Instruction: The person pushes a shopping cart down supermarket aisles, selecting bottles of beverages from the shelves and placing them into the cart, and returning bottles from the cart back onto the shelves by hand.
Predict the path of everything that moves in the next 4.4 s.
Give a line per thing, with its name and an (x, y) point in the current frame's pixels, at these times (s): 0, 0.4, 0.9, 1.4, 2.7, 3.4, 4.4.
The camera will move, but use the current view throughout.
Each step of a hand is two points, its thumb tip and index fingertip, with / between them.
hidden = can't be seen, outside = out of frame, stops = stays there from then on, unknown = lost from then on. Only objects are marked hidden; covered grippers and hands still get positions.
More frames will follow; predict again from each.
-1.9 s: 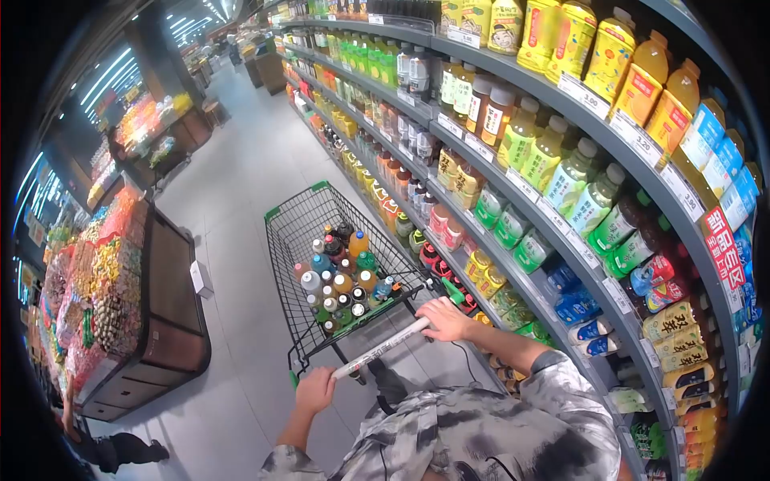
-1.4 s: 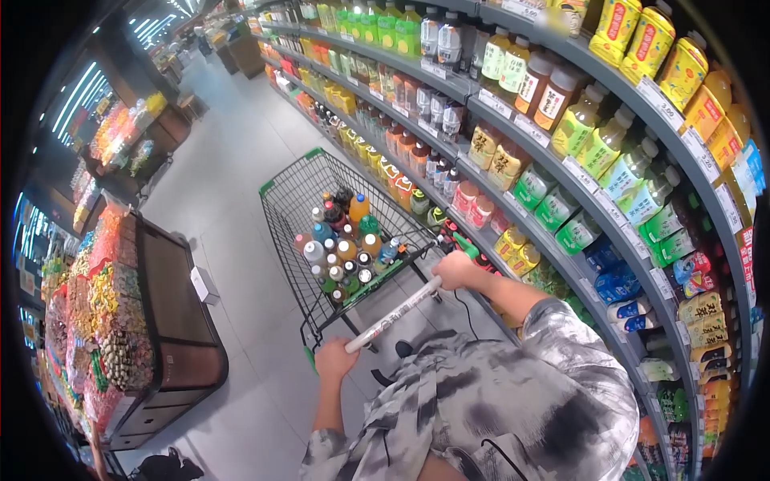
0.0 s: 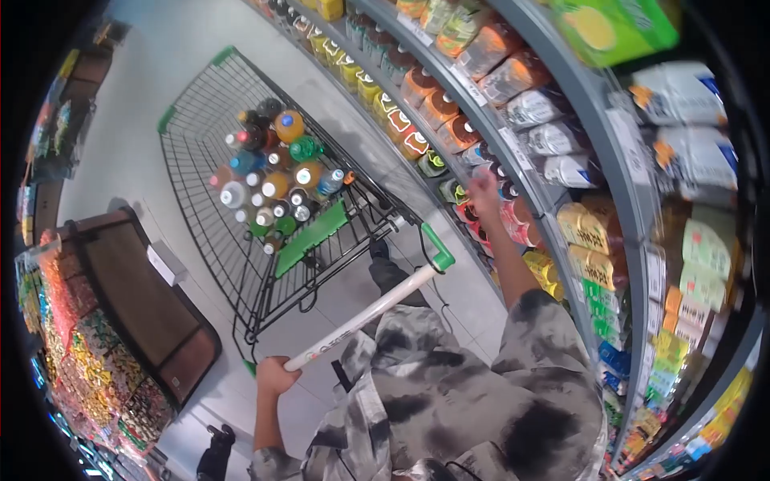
wire shopping cart with green trim: (283, 198) (278, 189) (271, 183) (234, 187) (230, 170) (223, 200) (192, 140)
dark drink bottle with pale gray label and white cap: (479, 160) (481, 161) (473, 167) (294, 137) (226, 134) stops
left hand: (296, 371)/(291, 366) (288, 361)/(281, 359) (282, 358)/(276, 356) (274, 361)/(271, 357) (268, 356)/(264, 354) (266, 348)/(258, 344) (219, 285)/(214, 276)
right hand: (468, 181)/(478, 169) (483, 143)/(480, 146) (474, 178)/(481, 174) (286, 156)/(299, 132) (193, 155)/(198, 163) (375, 283)/(367, 271) (333, 186)/(330, 176)

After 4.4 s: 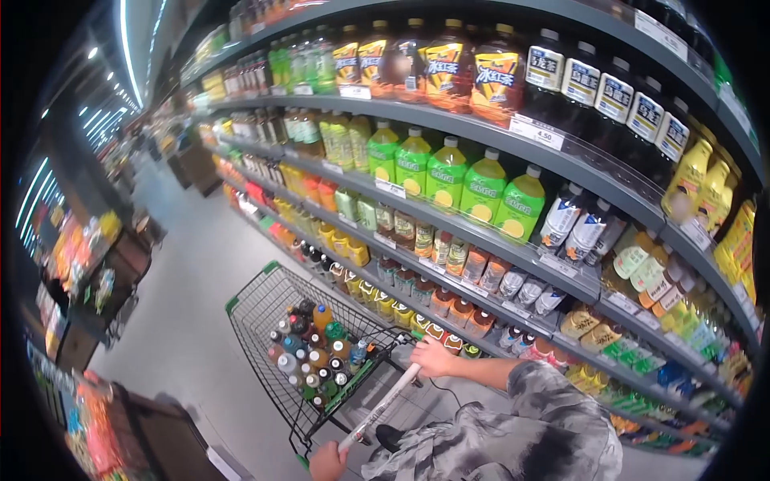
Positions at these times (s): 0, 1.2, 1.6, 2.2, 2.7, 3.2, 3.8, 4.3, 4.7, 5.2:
wire shopping cart with green trim: (316, 351) hidden hidden (283, 271) (262, 285) (250, 295) (252, 297) (237, 285) (244, 275) (250, 276)
oolong tea bottle with white and blue label: (543, 75) (543, 75) (520, 60) (473, 35) (221, 202) (206, 270) (234, 291) (228, 279) stops

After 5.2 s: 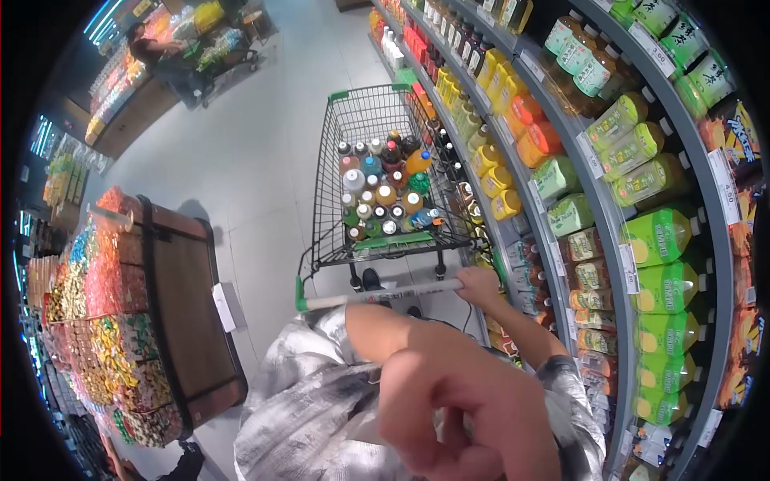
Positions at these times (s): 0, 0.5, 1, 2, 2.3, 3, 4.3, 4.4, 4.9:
wire shopping cart with green trim: (383, 186) (375, 162) (357, 126) (367, 69) (371, 58) (354, 45) (343, 36) (340, 43) (339, 44)
left hand: (405, 464)/outside (293, 333)/(288, 480) (284, 127)/(335, 94) (323, 124)/(317, 133) (323, 111)/(319, 118) (312, 94)/(310, 94) (310, 77)/(306, 77) stops
right hand: (455, 285)/(461, 281) (452, 251)/(456, 246) (431, 207)/(436, 204) (412, 118)/(416, 114) (410, 104)/(413, 99) (396, 80)/(399, 76) (376, 50)/(375, 43) (396, 39)/(399, 32) (462, 23)/(458, 28)

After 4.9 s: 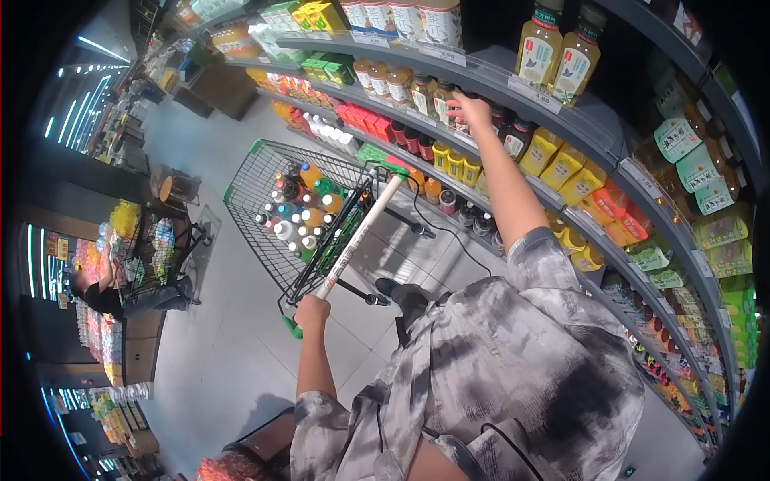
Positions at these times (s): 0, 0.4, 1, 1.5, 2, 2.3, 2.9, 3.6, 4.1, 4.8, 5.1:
wire shopping cart with green trim: (307, 219) (304, 217) (292, 220) (271, 224) (285, 218) (295, 218) (304, 216) (265, 205) (256, 194) (242, 193) (234, 196)
dark red juice bottle with white cap: (468, 118) (459, 112) (378, 136) (240, 165) (250, 163) (268, 167) (275, 166) (233, 168) stops
left hand: (320, 303)/(316, 304) (327, 299)/(318, 304) (325, 302)/(314, 304) (318, 316)/(314, 321) (298, 328)/(293, 330) (295, 330)/(290, 328) (305, 338)/(300, 329) (279, 308)/(275, 311) (278, 302)/(273, 306) (262, 296)/(256, 298) (248, 290)/(242, 292)
right hand: (454, 92)/(449, 100) (451, 98)/(452, 100) (397, 136)/(397, 113) (250, 149)/(254, 140) (255, 162)/(259, 150) (276, 168)/(277, 158) (283, 160)/(283, 159) (266, 183)/(271, 183) (351, 202)/(340, 187) (330, 192)/(327, 188) (316, 195)/(313, 191)

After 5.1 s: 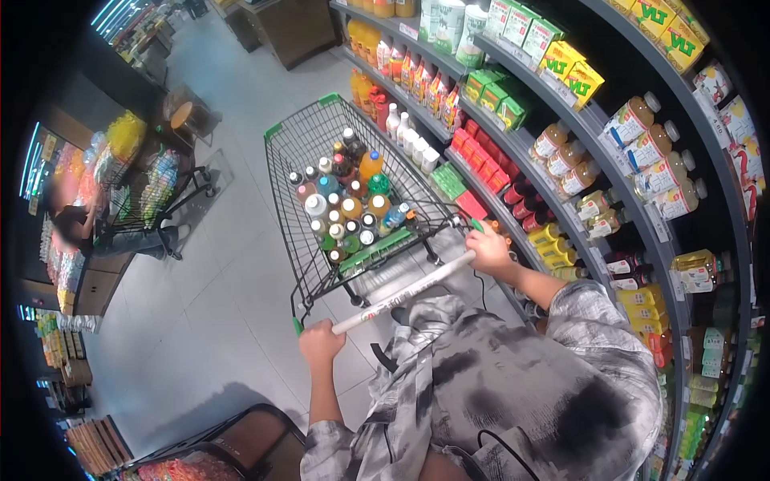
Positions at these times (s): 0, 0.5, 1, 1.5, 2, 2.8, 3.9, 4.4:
wire shopping cart with green trim: (349, 202) (311, 194) (272, 185) (239, 189) (220, 188) (229, 162) (249, 150) (275, 175)
left hand: (338, 330)/(329, 332) (293, 298)/(284, 299) (245, 286)/(240, 285) (199, 276)/(196, 270) (175, 245)/(173, 238) (171, 186)/(172, 181) (219, 121)/(221, 118) (256, 123)/(258, 120)
right hand: (471, 253)/(471, 249) (427, 242)/(429, 237) (377, 258)/(377, 254) (293, 298)/(295, 280) (234, 301)/(232, 302) (184, 268)/(184, 267) (179, 205)/(178, 206) (200, 212)/(198, 213)

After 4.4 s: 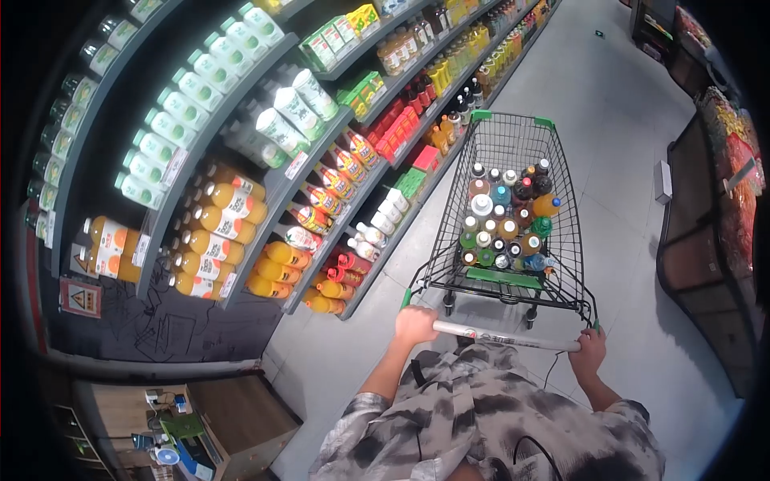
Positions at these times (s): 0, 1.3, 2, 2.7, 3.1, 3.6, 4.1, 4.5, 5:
wire shopping cart with green trim: (508, 226) (533, 96) (552, 74) stops
left hand: (436, 324)/(430, 322) (472, 126)/(471, 124) (501, 100)/(497, 98) (501, 94)/(500, 90) (500, 98)/(498, 95) stops
right hand: (575, 345)/(579, 343) (578, 177)/(582, 174) (597, 138)/(599, 136) (596, 138)/(598, 135) (581, 134)/(583, 121) (581, 132)/(586, 133) stops

